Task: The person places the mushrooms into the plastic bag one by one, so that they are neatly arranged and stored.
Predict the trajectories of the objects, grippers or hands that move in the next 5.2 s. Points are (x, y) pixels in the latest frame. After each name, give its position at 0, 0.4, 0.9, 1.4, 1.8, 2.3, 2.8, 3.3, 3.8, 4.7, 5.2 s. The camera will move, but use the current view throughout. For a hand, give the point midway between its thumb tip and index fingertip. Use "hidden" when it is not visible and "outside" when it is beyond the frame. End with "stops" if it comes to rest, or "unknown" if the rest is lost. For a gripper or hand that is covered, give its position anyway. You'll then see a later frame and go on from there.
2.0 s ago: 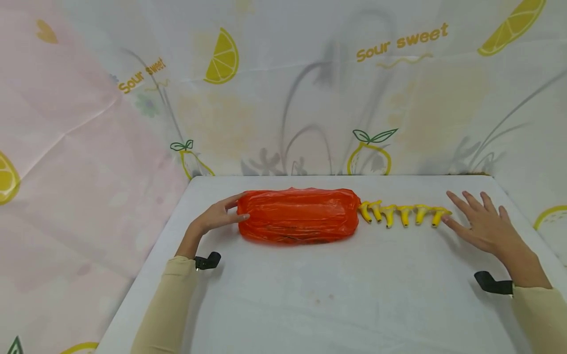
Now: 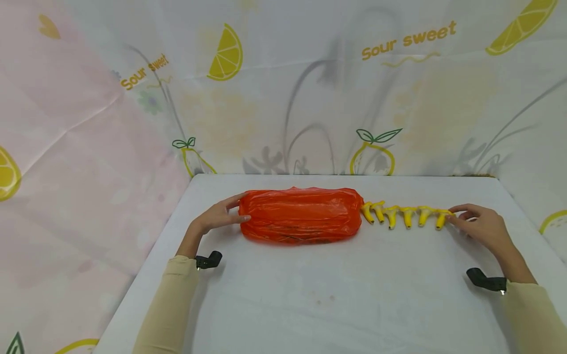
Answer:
small yellow mushroom: (442, 217) (443, 217) (443, 210) (420, 204) (402, 201) (384, 197) (365, 193) (350, 193) (335, 192) (308, 199) (293, 203)
right hand: (447, 215) (447, 215) (446, 209) (425, 202) (405, 199) (386, 194) (367, 190) (351, 188) (337, 188) (307, 196) (291, 200)

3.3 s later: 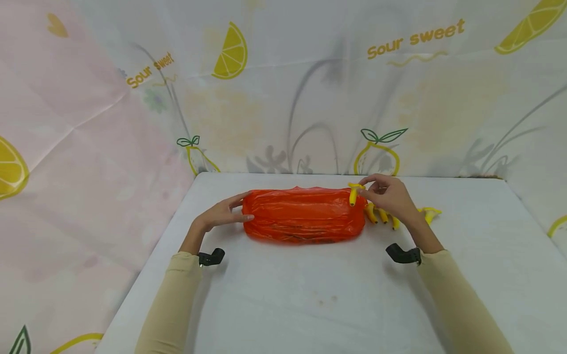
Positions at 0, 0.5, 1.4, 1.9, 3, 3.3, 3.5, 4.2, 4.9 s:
small yellow mushroom: (353, 193) (339, 192) (311, 199) (296, 202) (268, 209) stops
right hand: (355, 189) (341, 188) (311, 196) (295, 200) (266, 206) (262, 205) (261, 205) (261, 207) (273, 205)

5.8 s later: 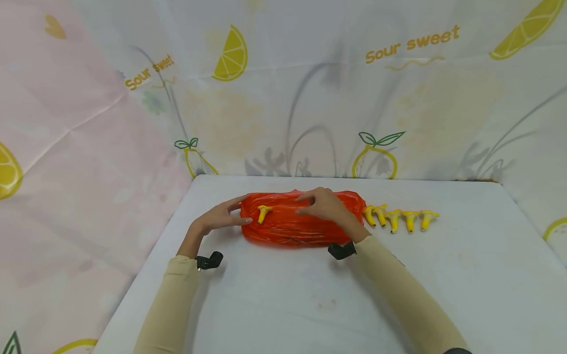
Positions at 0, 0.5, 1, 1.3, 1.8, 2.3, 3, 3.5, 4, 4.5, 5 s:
right hand: (291, 207) (299, 207) (314, 207) (324, 205) (347, 203) (369, 207) (399, 211) (413, 214) (421, 214) (426, 216) (427, 216)

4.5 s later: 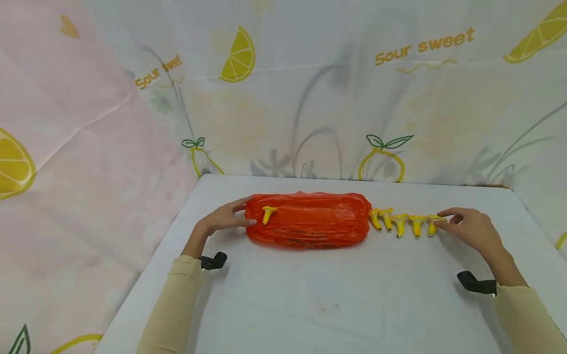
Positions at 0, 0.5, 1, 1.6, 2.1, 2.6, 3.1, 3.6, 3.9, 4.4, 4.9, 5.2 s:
small yellow mushroom: (432, 225) (433, 223) (431, 223) (426, 215) (414, 209) (396, 205) (379, 202) (361, 202) (349, 203) (338, 203) (328, 204) (322, 205)
right hand: (433, 221) (434, 221) (433, 220) (429, 213) (416, 207) (397, 202) (380, 200) (362, 198) (350, 199) (340, 199) (328, 200) (321, 201)

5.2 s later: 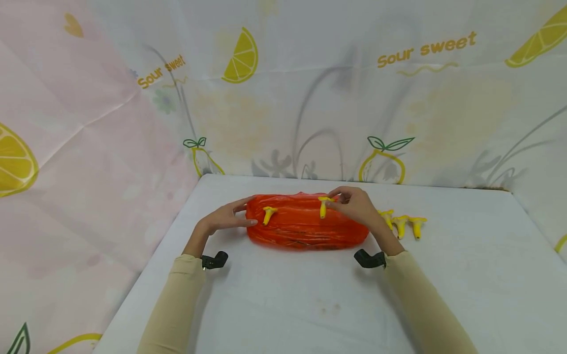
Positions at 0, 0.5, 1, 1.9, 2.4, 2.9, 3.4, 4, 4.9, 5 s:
small yellow mushroom: (323, 206) (311, 208) (296, 212) (283, 211) stops
right hand: (322, 202) (309, 205) (294, 209) (280, 208) (278, 208) (276, 209) (281, 209) (296, 210) (331, 207) (333, 208)

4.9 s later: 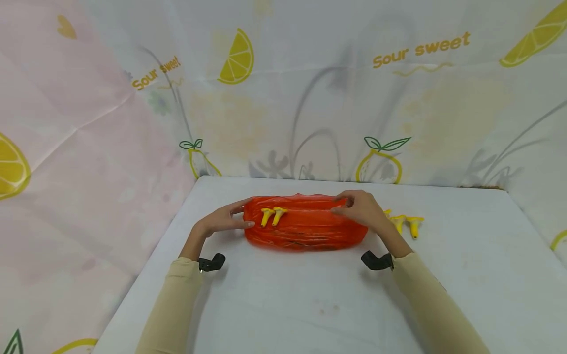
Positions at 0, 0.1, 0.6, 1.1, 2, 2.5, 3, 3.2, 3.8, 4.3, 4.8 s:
small yellow mushroom: (414, 226) (414, 226) (414, 226) (414, 226) (414, 226) (414, 226) (414, 226) (414, 226) (414, 228) (413, 221) (409, 209)
right hand: (328, 208) (330, 208) (348, 210) (366, 213) (392, 217) (400, 219) (407, 222) (409, 223) (411, 224) (412, 217) (407, 207)

